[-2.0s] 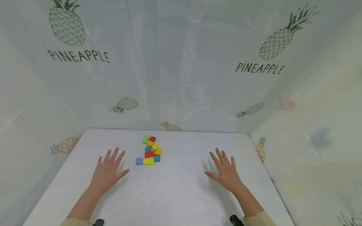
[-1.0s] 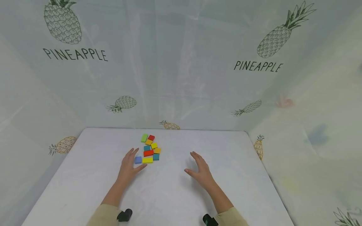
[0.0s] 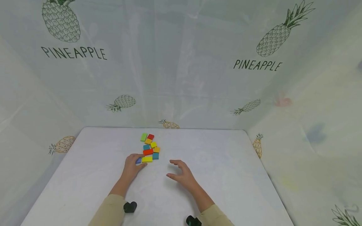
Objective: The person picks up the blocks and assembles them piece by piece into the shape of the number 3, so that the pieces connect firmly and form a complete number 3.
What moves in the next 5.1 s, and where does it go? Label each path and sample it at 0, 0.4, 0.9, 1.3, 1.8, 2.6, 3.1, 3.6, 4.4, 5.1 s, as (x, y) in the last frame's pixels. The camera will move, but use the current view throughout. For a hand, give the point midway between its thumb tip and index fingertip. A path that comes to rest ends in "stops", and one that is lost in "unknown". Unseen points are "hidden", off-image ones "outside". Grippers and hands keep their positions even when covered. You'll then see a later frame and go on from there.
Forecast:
long yellow block: (147, 159) (147, 158) (147, 158) (152, 153) (166, 160) (171, 168) stops
left hand: (144, 162) (144, 162) (143, 160) (149, 156) (163, 163) (169, 172) (168, 175) stops
right hand: (169, 170) (165, 171) (166, 170) (171, 166) (177, 166) (179, 172) (178, 174) (177, 174) (177, 175) (173, 164)

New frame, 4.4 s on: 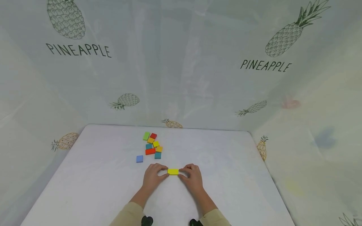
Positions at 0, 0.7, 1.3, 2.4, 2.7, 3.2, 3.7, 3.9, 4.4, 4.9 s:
teal square block: (158, 155) (158, 155) (158, 155) (158, 155) (159, 156) (169, 158) (177, 161) (180, 163) (184, 167) (183, 170)
right hand: (179, 175) (175, 165) (165, 159) (159, 157) (161, 157) (170, 160) (180, 163) (182, 165) (187, 169) (185, 172)

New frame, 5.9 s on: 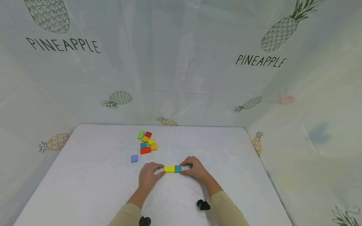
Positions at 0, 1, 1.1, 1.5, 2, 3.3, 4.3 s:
orange square block: (154, 147) (154, 147) (154, 147) (154, 147) (154, 147) (159, 149) (174, 154)
right hand: (180, 171) (169, 156) (167, 154) (160, 151) (156, 150) (160, 150) (177, 156)

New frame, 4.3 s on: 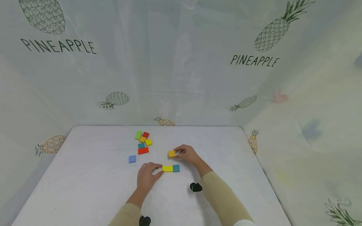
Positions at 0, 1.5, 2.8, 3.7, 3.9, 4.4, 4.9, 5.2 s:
orange square block: (171, 154) (180, 160) stops
right hand: (174, 156) (183, 162) (182, 164) (182, 164) (182, 164) (178, 157) (163, 152) (155, 150)

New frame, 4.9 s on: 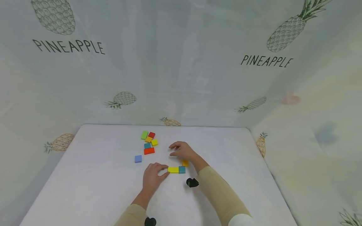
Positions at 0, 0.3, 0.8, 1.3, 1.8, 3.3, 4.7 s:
yellow square block: (154, 143) (154, 143) (154, 143) (155, 143) (158, 143) (183, 159) (187, 177)
right hand: (169, 153) (162, 151) (155, 147) (154, 144) (158, 145) (183, 162) (189, 181)

